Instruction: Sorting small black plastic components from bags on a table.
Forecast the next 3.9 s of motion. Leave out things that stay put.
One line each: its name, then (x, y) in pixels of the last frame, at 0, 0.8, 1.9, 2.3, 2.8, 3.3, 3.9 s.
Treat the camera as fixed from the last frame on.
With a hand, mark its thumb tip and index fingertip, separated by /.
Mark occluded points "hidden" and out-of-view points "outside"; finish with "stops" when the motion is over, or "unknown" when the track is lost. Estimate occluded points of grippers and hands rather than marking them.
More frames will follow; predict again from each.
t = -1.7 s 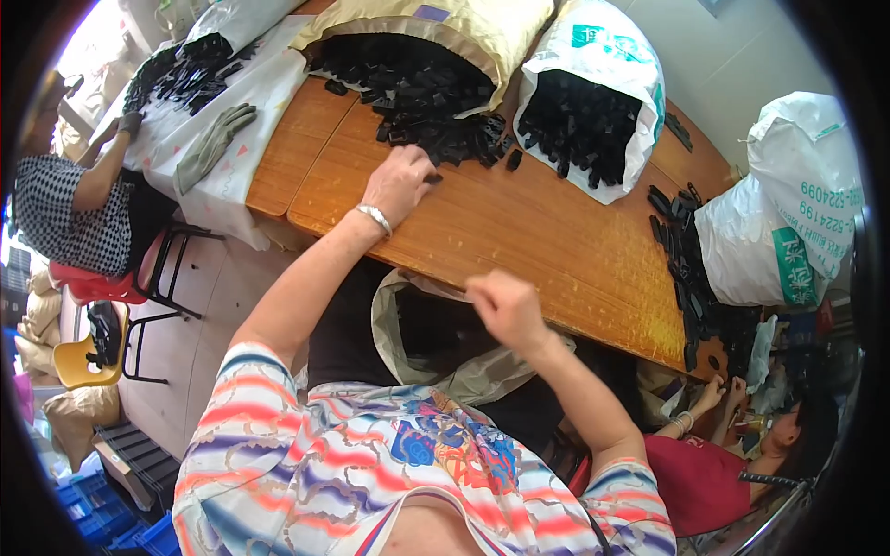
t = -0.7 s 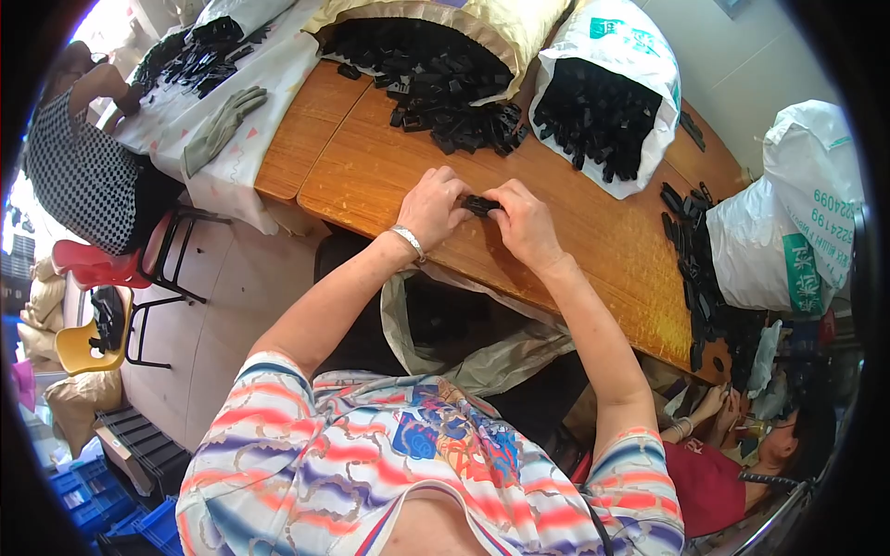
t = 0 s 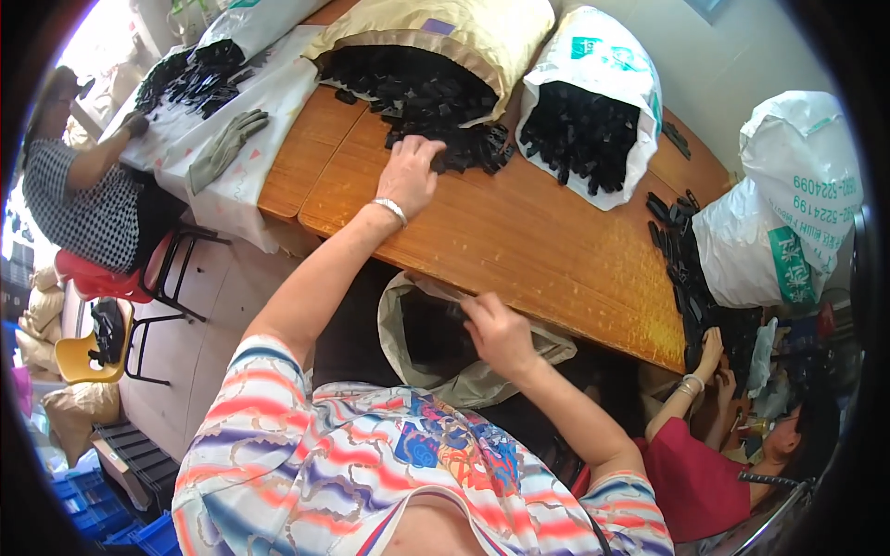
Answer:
black plastic buckle frame: hidden (479, 200) (495, 228) (484, 233) (478, 232) (460, 326) hidden
black plastic insert: hidden (563, 176) (528, 244) (504, 234) (489, 238) hidden hidden
black plastic buckle frame: hidden hidden (481, 192) (481, 192) (481, 192) (484, 193) (498, 249)
left hand: (431, 169)/(441, 145) (480, 216)/(484, 187) (478, 237)/(481, 231) (474, 236)/(478, 216) (473, 238)/(476, 224) (463, 195)/(477, 184) (475, 255)/(489, 242)
right hand: (469, 324)/(465, 305) (556, 178)/(569, 169) (526, 250)/(528, 239) (501, 242)/(504, 229) (495, 247)/(490, 230) (470, 337)/(468, 318) (603, 194)/(592, 183)

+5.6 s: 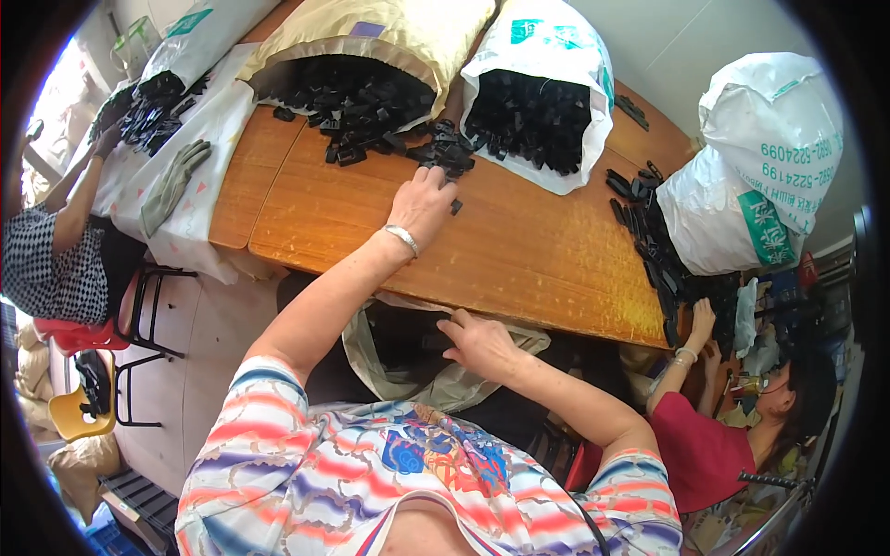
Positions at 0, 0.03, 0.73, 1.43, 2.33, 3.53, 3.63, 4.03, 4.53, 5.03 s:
black plastic buckle frame: (455, 206) (455, 208) (452, 236) (450, 241) (438, 234) hidden hidden hidden hidden hidden
black plastic insert: hidden hidden (478, 148) (483, 189) (457, 232) hidden hidden hidden hidden hidden
black plastic buckle frame: hidden hidden hidden hidden hidden (449, 192) (457, 199) (457, 235) (470, 254) (467, 257)
black plastic insert: hidden hidden hidden hidden hidden hidden hidden (498, 154) (517, 226) (514, 252)
left hand: (446, 208)/(452, 193) (446, 209)/(451, 194) (451, 253)/(444, 237) (443, 249)/(441, 232) (437, 244)/(437, 225) (445, 196)/(441, 183) (454, 202)/(448, 189) (448, 243)/(446, 231) (462, 267)/(471, 240) (450, 250)/(459, 240)
right hand: (448, 344)/(445, 326) (449, 345)/(445, 327) (472, 148)/(479, 141) (495, 188)/(491, 186) (457, 237)/(458, 224) (491, 226)/(489, 221) (513, 186)/(513, 177) (496, 161)/(500, 145) (506, 231)/(518, 219) (513, 257)/(516, 244)

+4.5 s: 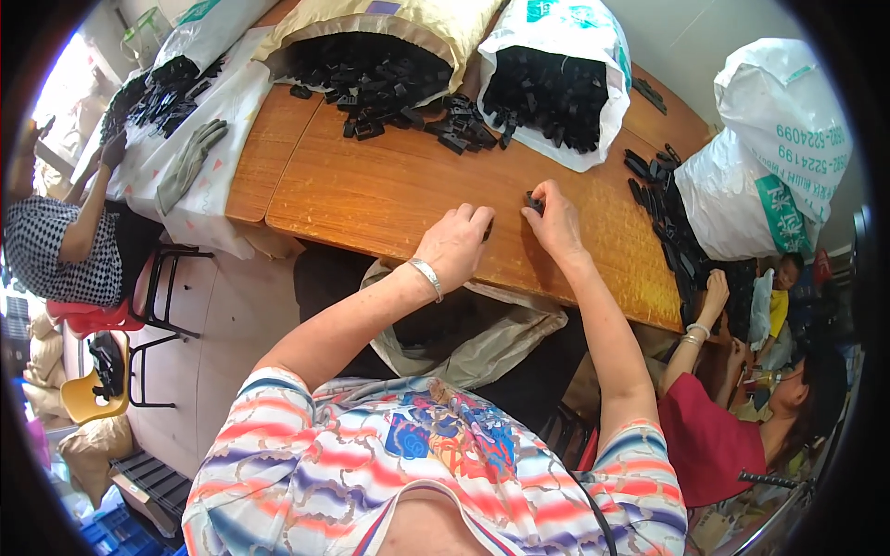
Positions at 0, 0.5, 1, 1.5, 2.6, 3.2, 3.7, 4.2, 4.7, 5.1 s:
black plastic insert: (534, 203) (531, 229) (503, 228) hidden hidden hidden hidden hidden hidden hidden
black plastic buckle frame: hidden hidden hidden hidden (470, 192) (467, 190) (458, 189) (457, 274) hidden hidden
black plastic insert: hidden hidden hidden hidden (505, 142) (508, 189) (470, 189) hidden hidden hidden
black plastic buckle frame: hidden hidden hidden hidden hidden hidden hidden hidden (449, 156) (473, 192)
left hand: (479, 243)/(487, 215) (466, 226)/(476, 216) (467, 234)/(468, 219) (465, 231)/(468, 215) (466, 192)/(462, 187) (457, 196)/(454, 179) (456, 198)/(454, 182) (428, 160)/(442, 145) (446, 162)/(445, 148) (464, 203)/(466, 201)
right hand: (523, 208)/(535, 196) (530, 234)/(533, 221) (501, 239)/(507, 225) (484, 247)/(486, 224) (513, 142)/(504, 134) (511, 197)/(511, 182) (479, 197)/(471, 180) (466, 284)/(465, 265) (522, 164)/(515, 158) (514, 130)/(506, 122)

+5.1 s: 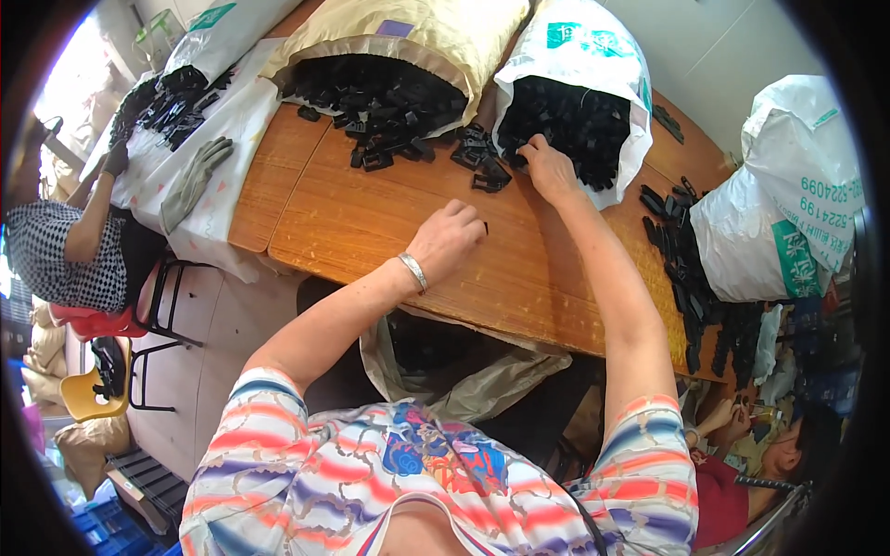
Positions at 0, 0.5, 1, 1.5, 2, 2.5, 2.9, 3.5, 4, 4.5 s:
black plastic buckle frame: (484, 228) (479, 254) (473, 247) (469, 247) hidden hidden hidden hidden hidden hidden
black plastic insert: (517, 160) (512, 227) (495, 237) hidden hidden hidden hidden hidden hidden hidden
black plastic insert: hidden hidden hidden hidden hidden hidden hidden (539, 241) (539, 241) (518, 285)
left hand: (474, 239)/(476, 238) (474, 261)/(486, 238) (467, 253)/(468, 236) (465, 253)/(467, 237) (471, 198)/(476, 187) (496, 209)/(496, 201) (477, 209)/(477, 198) (485, 155)/(484, 128) (480, 174)/(485, 157) (469, 224)/(469, 211)
right hand: (529, 160)/(521, 151) (520, 225)/(515, 213) (500, 246)/(502, 233) (485, 263)/(488, 249) (464, 335)/(464, 312) (512, 91)/(514, 68) (501, 123)/(505, 101) (518, 167)/(518, 145) (531, 164)/(538, 143) (506, 288)/(514, 275)

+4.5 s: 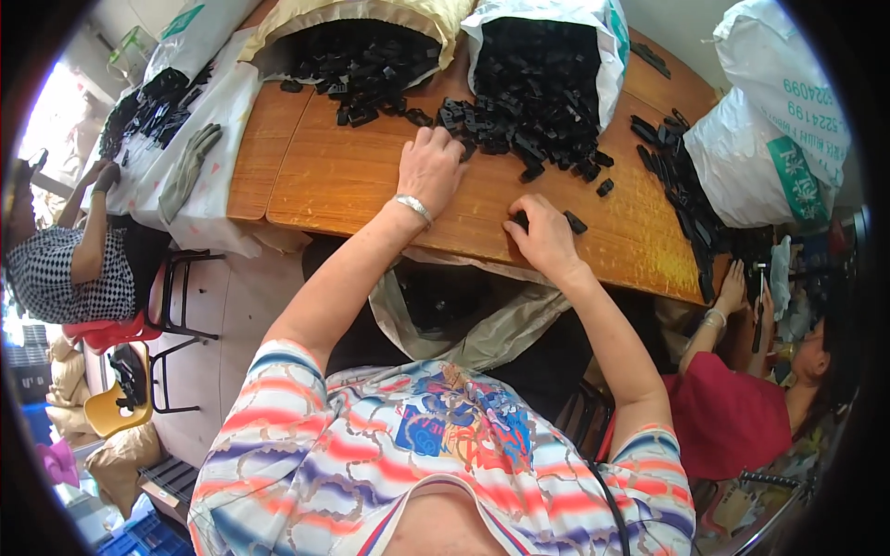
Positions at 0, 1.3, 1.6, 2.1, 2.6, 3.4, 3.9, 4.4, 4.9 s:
black plastic buckle frame: (464, 153) (476, 225) hidden hidden hidden hidden hidden hidden hidden
black plastic insert: (574, 222) (574, 222) (574, 222) (552, 223) (540, 228) (488, 204) hidden hidden hidden
black plastic insert: (519, 220) (483, 231) hidden hidden hidden hidden hidden hidden hidden
black plastic buckle frame: hidden hidden hidden (483, 206) (482, 205) (475, 203) (473, 263) hidden hidden
black plastic buckle frame: hidden hidden hidden hidden hidden hidden hidden (470, 156) (475, 192)
black plastic insert: hidden hidden hidden hidden hidden (533, 171) (533, 171) (532, 171) (493, 190)
left hand: (462, 165)/(460, 153) (456, 222)/(465, 210) (424, 147)/(434, 142) (481, 195)/(475, 192) (467, 212)/(469, 191) (469, 211)/(468, 195) (456, 167)/(456, 145) (459, 165)/(459, 154) (469, 201)/(468, 186)
right hand: (507, 224)/(514, 211) (490, 238)/(484, 214) (490, 299)/(487, 284) (547, 235)/(563, 230) (545, 231)/(542, 215) (491, 208)/(489, 198) (481, 275)/(481, 256) (539, 177)/(535, 162) (495, 197)/(495, 182)

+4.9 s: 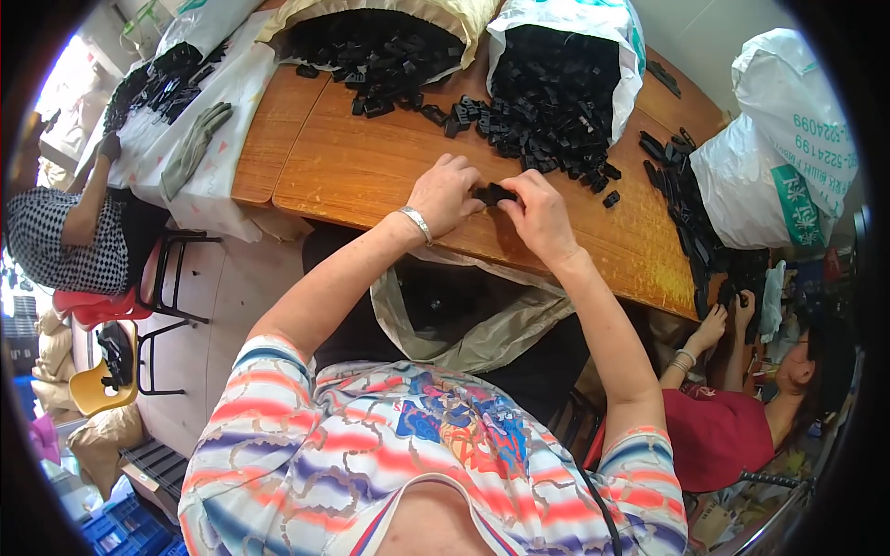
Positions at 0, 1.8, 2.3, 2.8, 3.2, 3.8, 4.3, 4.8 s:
black plastic buckle frame: hidden (463, 142) (474, 147) (485, 195) (483, 198) (474, 255) hidden hidden
black plastic insert: hidden (520, 186) (522, 200) (513, 218) (498, 192) hidden hidden hidden
black plastic buckle frame: hidden hidden hidden (478, 151) (478, 151) (478, 151) (497, 152) (491, 163)
left hand: (478, 202)/(478, 187) (459, 152)/(460, 129) (470, 154)/(469, 133) (475, 204)/(482, 182) (469, 204)/(473, 186) (462, 187)/(477, 177) (488, 169)/(494, 160) (483, 163)/(486, 148)
right hand: (504, 201)/(506, 186) (517, 193)/(515, 174) (532, 209)/(525, 193) (528, 209)/(528, 200) (503, 204)/(503, 188) (479, 270)/(479, 246) (509, 160)/(511, 146) (509, 171)/(515, 156)

